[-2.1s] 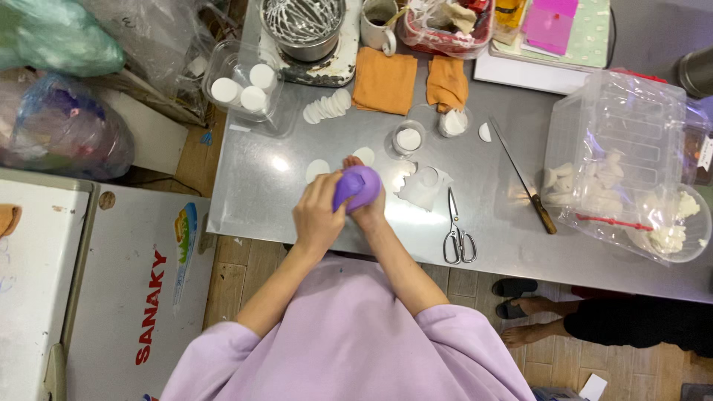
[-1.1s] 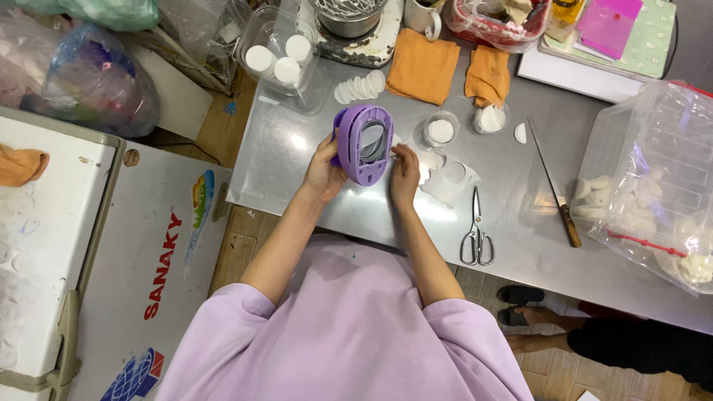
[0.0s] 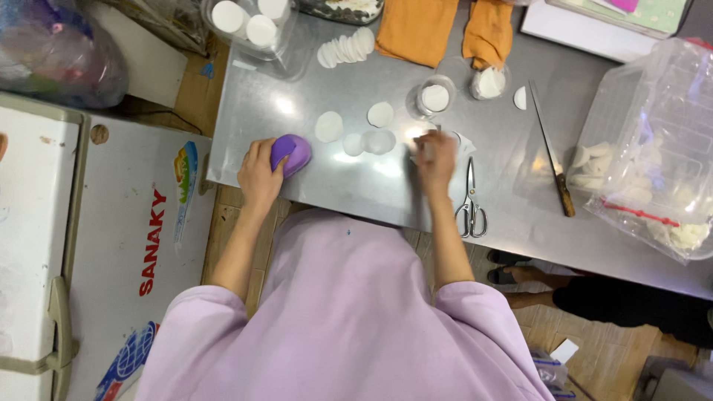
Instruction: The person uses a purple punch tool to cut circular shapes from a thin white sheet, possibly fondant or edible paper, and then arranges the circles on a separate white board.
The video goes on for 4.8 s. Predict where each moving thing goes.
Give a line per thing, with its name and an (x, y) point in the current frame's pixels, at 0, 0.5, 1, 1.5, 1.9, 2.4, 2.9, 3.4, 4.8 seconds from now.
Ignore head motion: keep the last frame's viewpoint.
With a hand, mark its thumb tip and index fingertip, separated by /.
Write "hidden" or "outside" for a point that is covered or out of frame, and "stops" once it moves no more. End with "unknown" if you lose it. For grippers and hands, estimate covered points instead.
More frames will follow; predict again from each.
thin white sheet with holes: (460, 145) (433, 160) (437, 176) (437, 179) (468, 151) (434, 228) (332, 295) (97, 368) (107, 298)
left hand: (285, 158)/(274, 142) (376, 184)/(372, 169) (410, 175)/(406, 152) (415, 173)/(415, 153) (415, 139)/(411, 121) (390, 175)/(411, 142) (368, 194)/(376, 176) (299, 212)/(311, 199) (274, 188)/(281, 178)
right hand: (419, 145)/(422, 137) (437, 164)/(447, 159) (424, 179)/(431, 176) (422, 180)/(430, 177) (460, 165)/(463, 144) (429, 176)/(429, 167) (395, 207)/(401, 196) (326, 228)/(328, 217) (307, 216)/(312, 203)

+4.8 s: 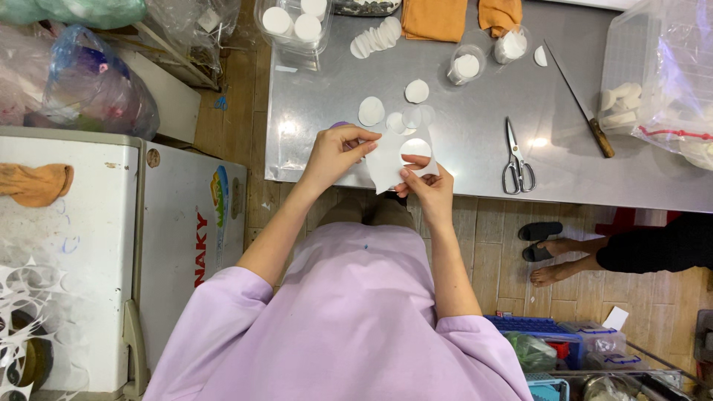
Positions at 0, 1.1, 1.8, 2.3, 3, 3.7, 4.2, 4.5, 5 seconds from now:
purple circle punch: (340, 126) (343, 142) (345, 140) (345, 139) (347, 138) (344, 140) (353, 150) (340, 169) (340, 169)
thin white sheet with holes: (396, 154) (374, 131) (359, 145) (359, 146) (362, 145) (440, 149) (515, 100) (496, 59) (335, 118)
left hand: (375, 146)/(378, 137) (332, 116)/(329, 121) (333, 114)/(333, 117) (334, 116)/(326, 124) (328, 124)/(330, 130) (344, 118)/(335, 113) (358, 129)/(350, 129) (400, 122)/(393, 114) (327, 147)/(328, 147)
right hand: (404, 170)/(405, 159) (385, 139)/(384, 135) (361, 149)/(364, 149) (357, 150)/(363, 148) (360, 152)/(363, 148) (454, 153)/(457, 152) (518, 111)/(522, 114) (512, 66)/(514, 64) (357, 126)/(358, 123)

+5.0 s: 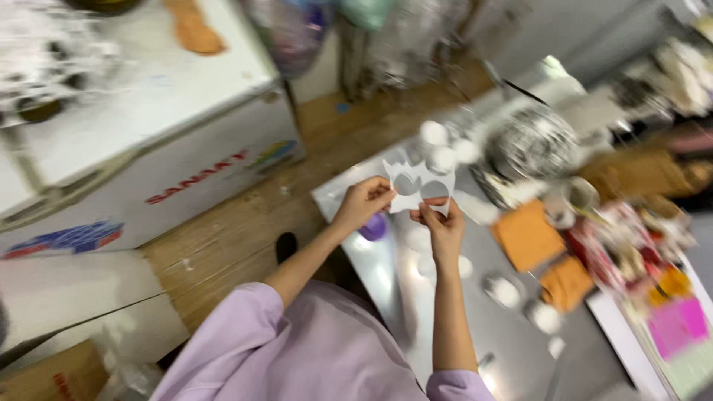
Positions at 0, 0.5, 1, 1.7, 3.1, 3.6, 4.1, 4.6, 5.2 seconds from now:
purple circle punch: (372, 226) (372, 226) (372, 226) (383, 191) (515, 360) stops
thin white sheet with holes: (418, 184) (179, 69) (114, 58) hidden hidden hidden hidden hidden hidden
thin white paper circle: hidden hidden hidden hidden (393, 210) (470, 227) (475, 201) (472, 217) (407, 178)
thin white paper circle: hidden hidden hidden hidden hidden (479, 243) (487, 230) (476, 221) hidden
left hand: (392, 192)/(392, 193) (145, 82)/(150, 81) (125, 73)/(128, 86) (349, 189)/(348, 190) (390, 216)/(399, 204) (476, 239)/(482, 221) (477, 213)/(483, 188) (474, 233)/(483, 213) (413, 173)/(421, 170)
right hand: (423, 204)/(426, 203) (299, 153)/(299, 142) (288, 151)/(289, 142) (372, 200)/(397, 189) (512, 361)/(529, 374) (483, 257)/(485, 251) (492, 240)/(495, 244) (485, 232)/(482, 227) (471, 259)/(476, 254)

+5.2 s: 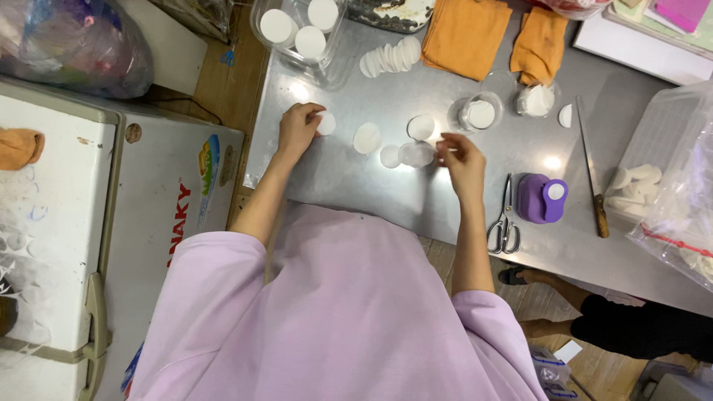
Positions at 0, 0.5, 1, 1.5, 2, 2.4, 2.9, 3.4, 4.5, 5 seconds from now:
thin white paper circle: (367, 138) (367, 138) (367, 138) (367, 138) (367, 138) (367, 138) (367, 138) hidden (432, 121) (387, 113)
white paper disc: hidden hidden (372, 137) (409, 140) (434, 152) (499, 115) (483, 113) (489, 114) stops
left hand: (323, 114)/(327, 105) (370, 156)/(365, 139) (369, 154)/(363, 143) (399, 136)/(405, 129) (428, 145)/(430, 139) (401, 145)/(403, 132) (346, 139)/(345, 131) (371, 145)/(381, 118) (417, 124)/(431, 102) (380, 122)/(383, 104)
right hand: (439, 144)/(441, 135) (376, 153)/(384, 132) (379, 147)/(382, 134) (419, 140)/(417, 131) (445, 150)/(447, 140) (510, 116)/(512, 108) (497, 116)/(502, 110) (427, 143)/(429, 137) (450, 123)/(448, 120) (460, 118)/(457, 119)

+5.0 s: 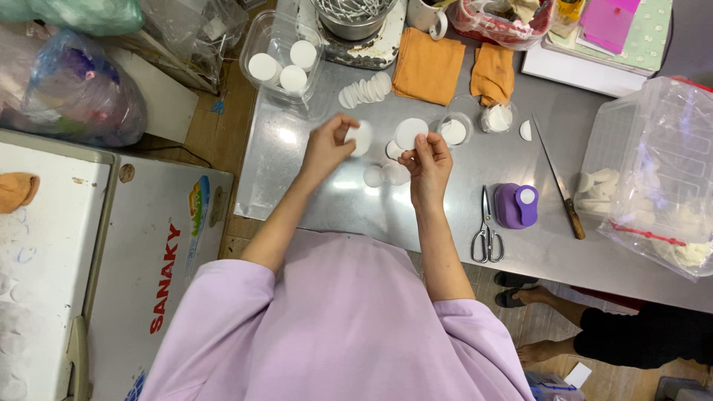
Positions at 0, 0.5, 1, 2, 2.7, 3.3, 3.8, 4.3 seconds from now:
thin white paper circle: (359, 137) hidden hidden hidden hidden hidden (345, 175) (345, 175)
white paper disc: (411, 134) (412, 143) (403, 165) (408, 160) (399, 144) (374, 154) (352, 154) (339, 105)
left hand: (353, 145)/(355, 129) (378, 166)/(366, 151) (395, 180)/(388, 169) (403, 176)/(399, 160) (390, 146)/(382, 134) (378, 139)/(370, 131) (354, 155)/(353, 151) (338, 105)/(329, 101)
right hand: (422, 136)/(421, 137) (422, 144)/(420, 140) (418, 168)/(398, 153) (432, 170)/(412, 148) (399, 152)/(401, 151) (372, 161)/(376, 147) (356, 162)/(356, 163) (363, 146)/(362, 142)

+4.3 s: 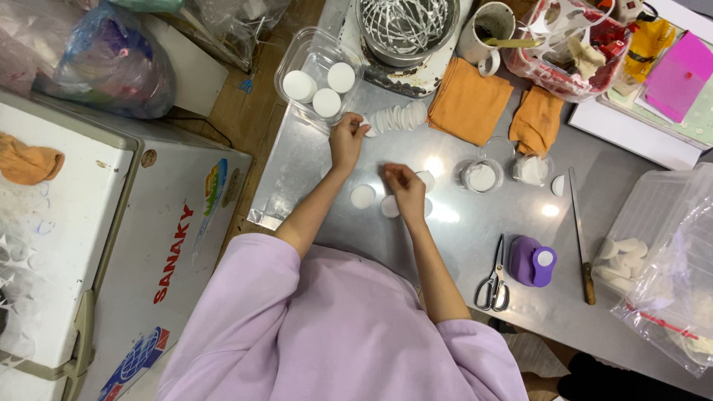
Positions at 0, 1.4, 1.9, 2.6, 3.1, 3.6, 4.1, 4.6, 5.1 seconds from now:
thin white paper circle: (326, 172) (359, 182) (352, 187) (331, 178) (329, 177) (329, 177) (329, 177) (329, 177) hidden
thin white paper circle: (363, 196) (387, 189) (375, 191) (334, 180) (334, 180) (334, 180) hidden hidden hidden
translucent white paper circle: (391, 206) (391, 206) (391, 206) (391, 206) (387, 198) (383, 189) (389, 180) (384, 185) (336, 168)
overlapping translucent paper circles: (426, 207) (426, 207) (426, 207) (426, 207) (416, 208) (423, 216) (409, 198) (386, 195) (336, 175)
left hand: (368, 125)/(360, 120) (368, 182)/(369, 176) (368, 188)/(368, 174) (333, 179)/(326, 173) (389, 220)/(389, 197) (378, 193)/(381, 184) (382, 183)/(384, 176) (378, 193)/(387, 172) (332, 171)/(334, 160)
right hand: (387, 174)/(387, 168) (387, 199)/(389, 201) (375, 204)/(378, 201) (409, 221)/(431, 212) (411, 216)/(423, 207) (428, 225)/(429, 217) (412, 205)/(413, 198) (395, 205)/(404, 190) (412, 210)/(416, 194)

